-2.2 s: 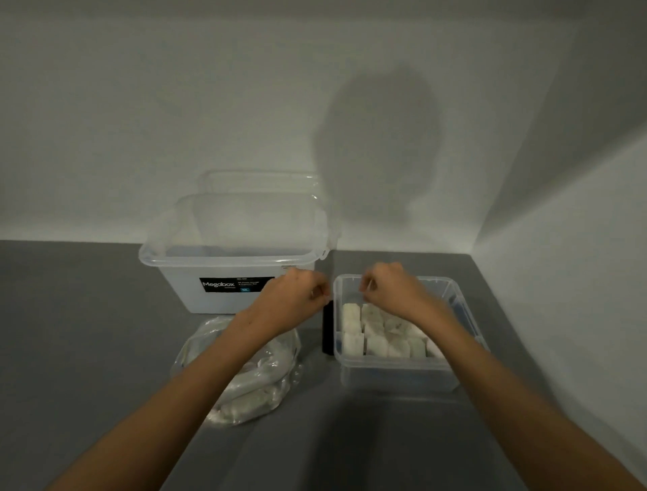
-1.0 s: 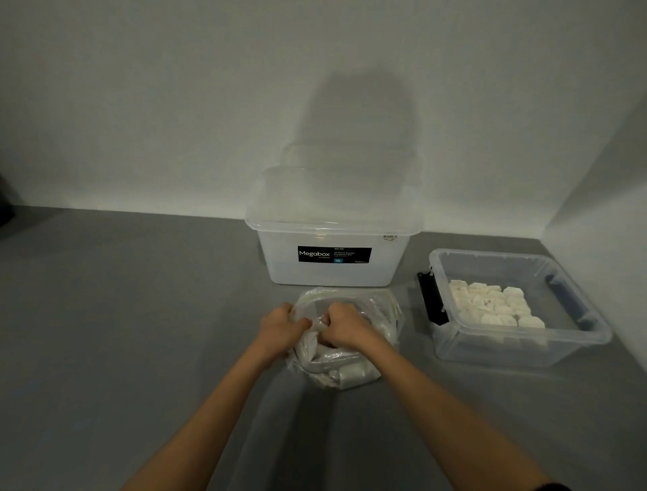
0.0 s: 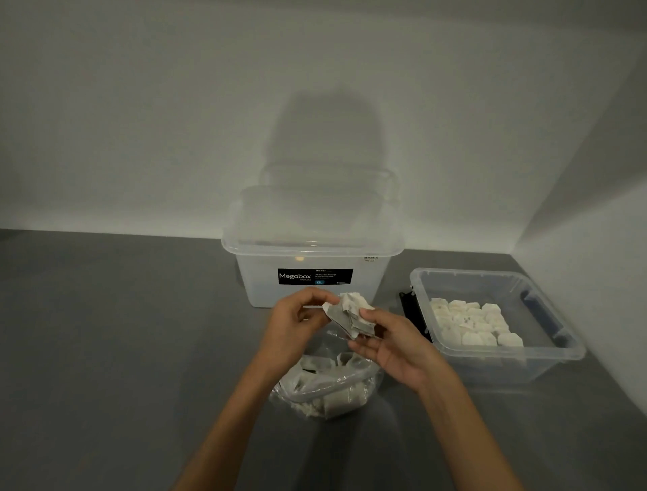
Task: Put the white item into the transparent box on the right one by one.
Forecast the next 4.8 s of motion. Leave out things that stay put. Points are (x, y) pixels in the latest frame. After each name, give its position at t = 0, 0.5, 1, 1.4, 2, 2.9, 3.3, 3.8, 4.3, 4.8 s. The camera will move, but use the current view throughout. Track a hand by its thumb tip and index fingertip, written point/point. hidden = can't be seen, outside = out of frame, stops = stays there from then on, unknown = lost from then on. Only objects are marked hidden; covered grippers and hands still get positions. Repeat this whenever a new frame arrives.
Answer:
bunch of white tea bags: (352, 314) (369, 313) (452, 280) (536, 285) (544, 293) (516, 293) (517, 296) (529, 298) (530, 272) (527, 272)
white tea bag: (338, 317) (334, 308) (396, 267) hidden hidden hidden hidden hidden hidden hidden
white tea bag: hidden hidden hidden hidden hidden hidden (469, 313) (484, 296) (500, 277) (501, 286)
left hand: (328, 312)/(339, 300) (323, 304)/(319, 298) (391, 251)/(387, 254) (471, 310)/(473, 313) (486, 291)/(485, 296) (513, 280)/(512, 286) (467, 305)/(466, 306) (470, 290)/(478, 294) (503, 292)/(507, 288) (507, 282)/(505, 268)
right hand: (355, 313)/(346, 313) (368, 316)/(362, 305) (453, 284)/(445, 277) (535, 289)/(529, 282) (546, 297)/(537, 290) (520, 294)/(507, 292) (523, 297)/(511, 291) (530, 285)/(512, 290) (517, 274)/(518, 269) (515, 285)/(519, 269)

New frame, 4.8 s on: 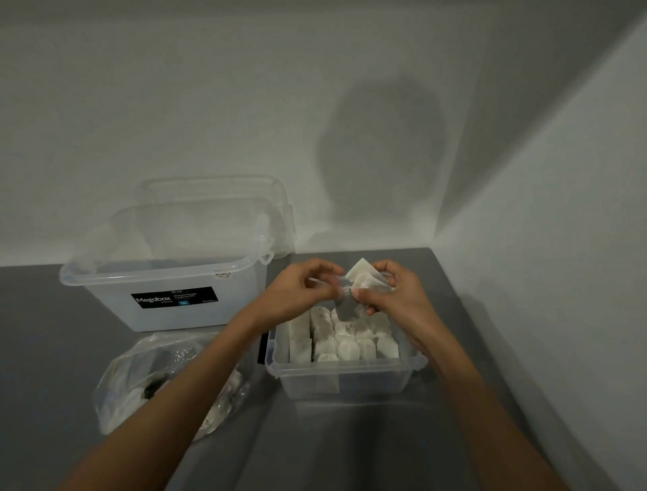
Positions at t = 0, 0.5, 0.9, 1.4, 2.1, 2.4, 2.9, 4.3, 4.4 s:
bunch of white tea bags: (367, 276) (375, 289) (368, 299) (362, 298) (380, 295) (374, 294) (364, 294) (362, 342) hidden
white tea bag: (338, 295) (312, 348) hidden hidden hidden hidden hidden hidden hidden
white tea bag: hidden hidden hidden hidden (343, 274) (354, 276) (341, 294) hidden hidden
left hand: (341, 290)/(345, 274) (315, 337)/(320, 337) (316, 337)/(315, 323) (335, 281)/(350, 262) (338, 281)/(341, 278) (355, 289)/(358, 287) (346, 279)/(344, 276) (340, 330)/(340, 323) (341, 329)/(340, 322)
right hand: (352, 292)/(362, 274) (362, 299)/(367, 285) (370, 306)/(361, 292) (365, 307)/(355, 287) (382, 294)/(370, 287) (361, 277)/(359, 277) (368, 299)/(361, 284) (373, 331)/(366, 334) (372, 341)/(367, 339)

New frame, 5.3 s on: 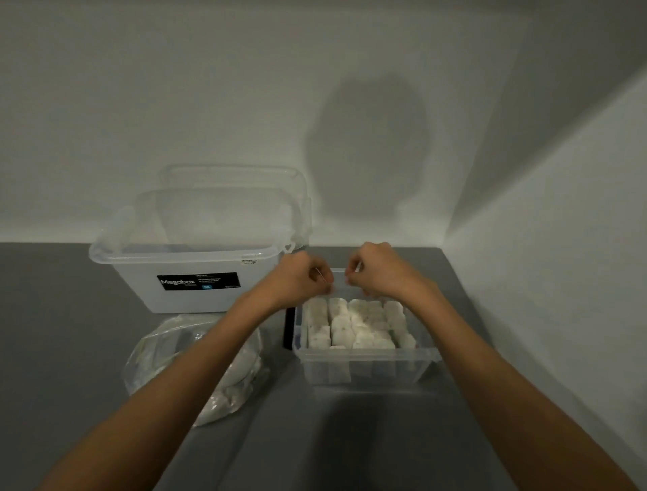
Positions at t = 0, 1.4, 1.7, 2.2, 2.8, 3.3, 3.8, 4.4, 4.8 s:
white tea bag: hidden hidden hidden hidden hidden (203, 325) (204, 321) (233, 295) (378, 304)
bunch of white tea bags: hidden hidden hidden hidden hidden (176, 344) (156, 331) (188, 300) (257, 304)
left hand: (332, 288)/(330, 281) (168, 364)/(169, 324) (162, 365)/(168, 326) (155, 370)/(165, 327) (157, 373)/(164, 329) (147, 350)/(161, 331) (156, 333)/(163, 326) (185, 301)/(189, 290) (258, 305)/(259, 297)
right hand: (351, 274)/(350, 277) (169, 388)/(186, 370) (178, 391)/(185, 377) (201, 368)/(201, 366) (199, 380)/(200, 372) (185, 332)/(186, 331) (191, 324)/(187, 320) (246, 289)/(236, 285) (391, 287)/(383, 289)

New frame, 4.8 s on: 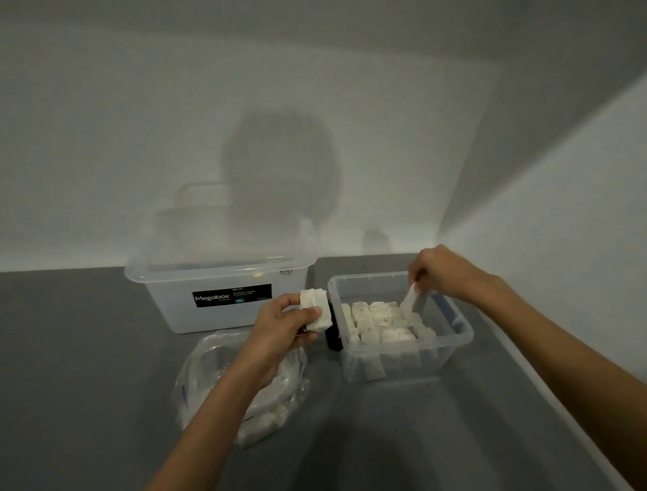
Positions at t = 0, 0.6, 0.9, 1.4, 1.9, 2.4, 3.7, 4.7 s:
bunch of white tea bags: (315, 309) (362, 316) (383, 309) (392, 298) (395, 295) (385, 288) (385, 299) (400, 295)
left hand: (319, 308)/(316, 302) (367, 315)/(362, 308) (388, 309)/(384, 309) (392, 294)/(398, 303) (403, 303)/(393, 303) (391, 295)/(384, 297) (384, 298)/(381, 300) (400, 296)/(404, 297)
right hand: (421, 285)/(414, 287) (420, 321)/(413, 322) (408, 304)/(405, 300) (400, 313)/(390, 301) (401, 281)/(399, 282) (412, 278)/(405, 280) (402, 278)/(393, 276) (405, 275)/(399, 272)

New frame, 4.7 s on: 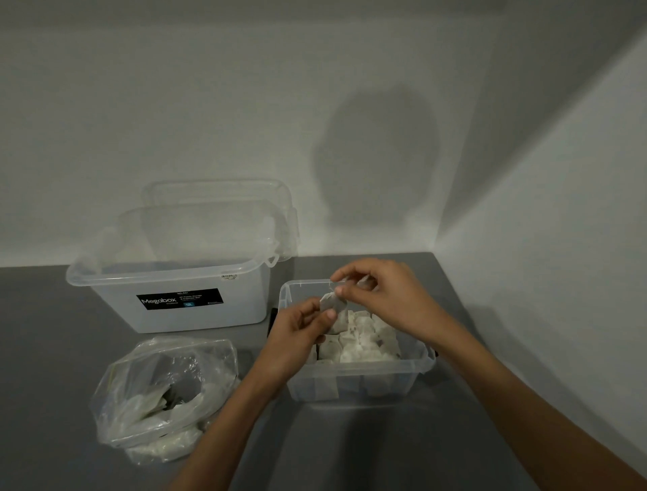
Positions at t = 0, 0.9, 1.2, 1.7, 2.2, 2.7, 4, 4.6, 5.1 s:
white tea bag: hidden hidden hidden hidden hidden hidden (170, 348) (253, 309) (325, 342)
white tea bag: hidden hidden hidden hidden hidden hidden (193, 313) (287, 283) (350, 328)
left hand: (336, 311)/(343, 311) (313, 311)/(317, 299) (294, 312)/(298, 300) (171, 370)/(178, 370) (134, 400)/(143, 370) (137, 385)/(148, 361) (169, 335)/(180, 331) (259, 299)/(265, 298) (328, 326)/(331, 323)
right hand: (337, 287)/(332, 283) (352, 350)/(352, 353) (353, 343)/(354, 345) (173, 329)/(173, 334) (155, 402)/(156, 400) (164, 385)/(173, 383) (198, 320)/(194, 323) (294, 272)/(289, 272) (358, 315)/(346, 316)

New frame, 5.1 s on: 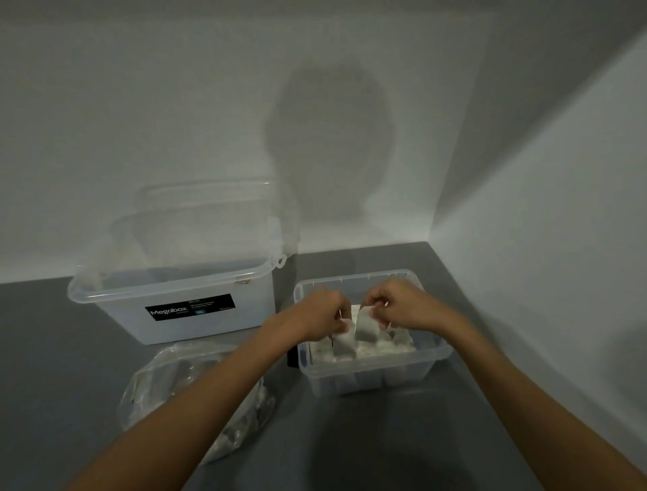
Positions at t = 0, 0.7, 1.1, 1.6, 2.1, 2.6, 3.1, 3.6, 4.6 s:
bunch of white tea bags: hidden hidden hidden hidden hidden hidden (184, 371) (177, 353) (171, 348)
left hand: (346, 324)/(347, 320) (336, 346)/(334, 330) (334, 319)/(336, 313) (212, 325)/(220, 322) (169, 387)/(180, 378) (182, 390)/(192, 372) (170, 373)/(172, 353) (151, 354)/(156, 352) (167, 352)/(182, 347)
right hand: (374, 311)/(363, 313) (351, 350)/(347, 343) (351, 335)/(345, 329) (225, 321)/(222, 319) (209, 403)/(206, 399) (211, 385)/(204, 388) (193, 365)/(192, 364) (195, 363)/(194, 359) (177, 359)/(179, 350)

